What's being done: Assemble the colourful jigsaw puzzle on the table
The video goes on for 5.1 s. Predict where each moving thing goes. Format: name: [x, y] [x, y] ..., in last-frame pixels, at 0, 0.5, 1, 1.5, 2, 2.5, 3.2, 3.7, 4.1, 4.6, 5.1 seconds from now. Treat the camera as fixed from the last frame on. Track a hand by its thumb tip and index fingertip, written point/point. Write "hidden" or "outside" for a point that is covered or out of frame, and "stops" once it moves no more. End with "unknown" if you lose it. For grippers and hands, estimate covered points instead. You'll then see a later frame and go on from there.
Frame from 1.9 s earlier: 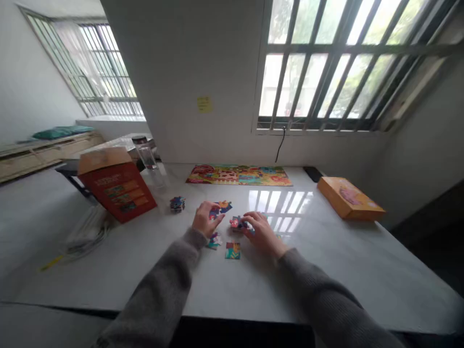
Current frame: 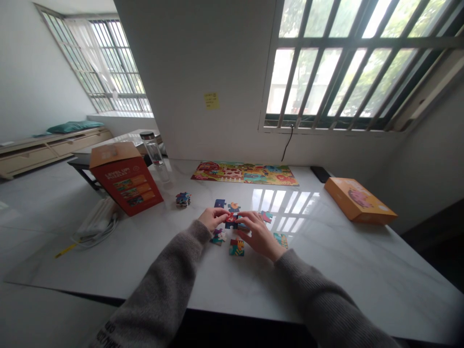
red and navy puzzle piece: [231, 219] [229, 219] [230, 215] [216, 219] stops
teal and purple puzzle piece: [241, 221] [241, 221] [241, 221] [241, 221] [241, 221] [241, 221] [241, 221] [241, 221] [241, 221] [243, 221] [248, 215]
left hand: [232, 216]/[232, 216] [229, 215]/[229, 215] [214, 236]/[216, 232] [211, 227]/[215, 214] [211, 226]/[217, 218] [212, 225]/[217, 219] [211, 225]/[216, 220] [202, 217]/[205, 216] [203, 222]/[205, 223] stops
right hand: [238, 231]/[235, 223] [236, 231]/[230, 221] [236, 223]/[230, 215] [221, 226]/[215, 220] [222, 222]/[217, 216] [223, 220]/[218, 218] [224, 222]/[220, 218] [245, 232]/[240, 234] [253, 224]/[249, 223] [247, 229]/[246, 225] [255, 220]/[256, 216]

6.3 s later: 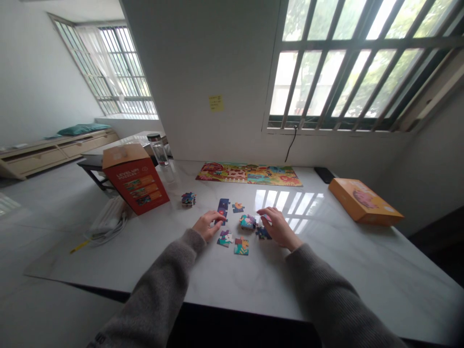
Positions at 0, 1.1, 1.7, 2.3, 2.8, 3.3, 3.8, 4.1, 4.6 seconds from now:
teal puzzle piece with orange coral: [241, 246] [241, 246] [242, 247] [243, 248] [244, 256] stops
teal and purple puzzle piece: [247, 220] [248, 222] [262, 254] [261, 255] [260, 258] stops
left hand: [221, 222]/[225, 221] [243, 230]/[243, 221] [258, 264]/[258, 252] [238, 253]/[241, 243] [237, 261]/[241, 258] [240, 264]/[249, 257] [240, 265]/[248, 259] [240, 263]/[246, 252] [226, 248]/[230, 245]
right hand: [262, 217]/[257, 215] [275, 217]/[270, 214] [286, 245]/[283, 240] [277, 242]/[272, 239] [265, 266]/[256, 249] [259, 263]/[249, 258] [261, 234]/[255, 234] [247, 227]/[248, 221] [249, 227]/[248, 222]

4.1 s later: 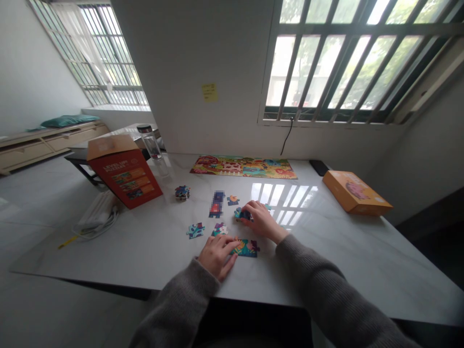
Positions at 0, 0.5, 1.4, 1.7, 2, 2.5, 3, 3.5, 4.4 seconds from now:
purple, white and teal puzzle piece: [220, 229] [220, 229] [223, 232] [240, 231] [258, 233] [261, 248] [259, 249] [244, 244] [244, 245]
left hand: [234, 254]/[240, 243] [220, 240]/[225, 237] [218, 238]/[221, 229] [234, 235]/[238, 228] [240, 242]/[247, 239] [250, 268]/[257, 252] [253, 270]/[260, 254] [236, 263]/[243, 250] [231, 261]/[238, 250]
right hand: [242, 219]/[242, 213] [244, 220]/[243, 214] [267, 209]/[262, 207] [246, 227]/[241, 218] [262, 229]/[258, 226] [268, 245]/[265, 244] [269, 265]/[260, 254] [251, 269]/[238, 253] [244, 219]/[242, 212]

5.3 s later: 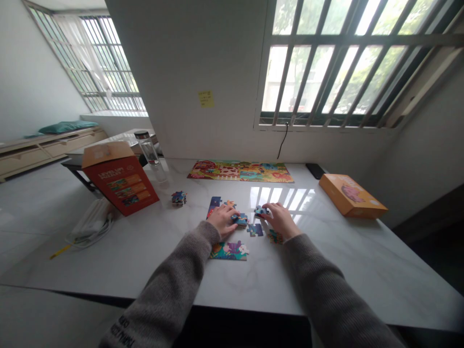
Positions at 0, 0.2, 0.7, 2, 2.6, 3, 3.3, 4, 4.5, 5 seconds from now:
light blue puzzle piece: [260, 211] [267, 208] [270, 211] stops
dark blue puzzle piece with orange marking: [240, 218] [239, 217] [230, 206] [255, 209] [234, 210] [238, 210] [240, 211] [232, 208] [228, 209] [234, 215]
left hand: [235, 225]/[239, 217] [234, 222]/[236, 217] [227, 213]/[227, 208] [235, 221]/[238, 213] [234, 218]/[232, 205] [234, 215]/[236, 201] [236, 213]/[234, 207] [232, 216]/[233, 202] [228, 216]/[228, 203] [233, 223]/[237, 208]
right hand: [263, 214]/[262, 210] [269, 211]/[268, 207] [248, 219]/[245, 215] [257, 208]/[256, 203] [246, 211]/[244, 208] [244, 213]/[241, 203] [242, 213]/[245, 213] [246, 210]/[244, 209] [240, 223]/[236, 210] [242, 222]/[241, 203]

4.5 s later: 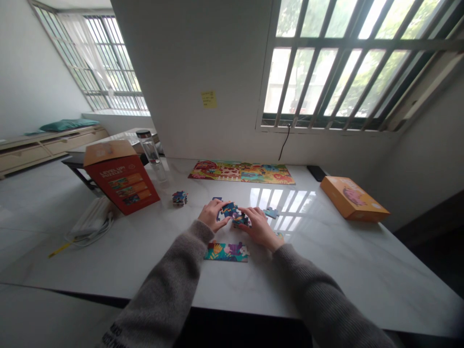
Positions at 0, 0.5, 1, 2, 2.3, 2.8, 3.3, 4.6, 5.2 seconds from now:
dark blue puzzle piece with orange marking: [229, 210] [235, 216] [235, 215] [238, 222] [237, 218] [237, 216] [228, 208] [243, 204] [244, 204]
dark blue and teal puzzle piece: [243, 218] [248, 216] [253, 212] [246, 223] [246, 220] [249, 214] [262, 209] [257, 204] [251, 205]
left hand: [229, 217]/[229, 203] [234, 224]/[238, 209] [234, 224]/[237, 210] [241, 231]/[243, 215] [239, 227]/[237, 211] [236, 225]/[234, 211] [227, 217]/[225, 205] [238, 204]/[243, 204] [237, 207]/[245, 208]
right hand: [241, 224]/[237, 211] [244, 223]/[243, 204] [255, 209]/[260, 208] [243, 221]/[242, 217] [249, 219]/[248, 221] [253, 209]/[254, 215] [265, 207]/[264, 202] [261, 202]/[259, 200] [254, 210]/[247, 207]

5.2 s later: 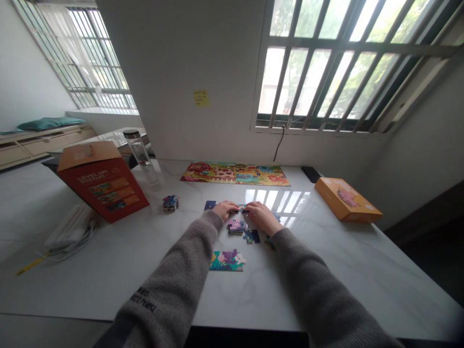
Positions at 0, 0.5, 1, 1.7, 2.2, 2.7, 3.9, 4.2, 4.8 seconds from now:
pink and purple puzzle piece: [236, 225] [236, 225] [235, 225] [236, 222] [238, 220] [240, 224] [259, 263] stops
left hand: [231, 211]/[240, 212] [231, 211]/[240, 212] [225, 206]/[231, 206] [232, 229]/[231, 217] [236, 228]/[233, 215] [235, 229]/[234, 216] [228, 230]/[231, 230] [225, 227]/[227, 227] [225, 227]/[227, 226]
right hand: [249, 214]/[242, 211] [249, 214]/[242, 210] [239, 232]/[236, 228] [238, 229]/[237, 222] [246, 227]/[241, 218] [248, 231]/[244, 223] [273, 272]/[266, 269] [266, 246]/[261, 246] [240, 234]/[239, 229]

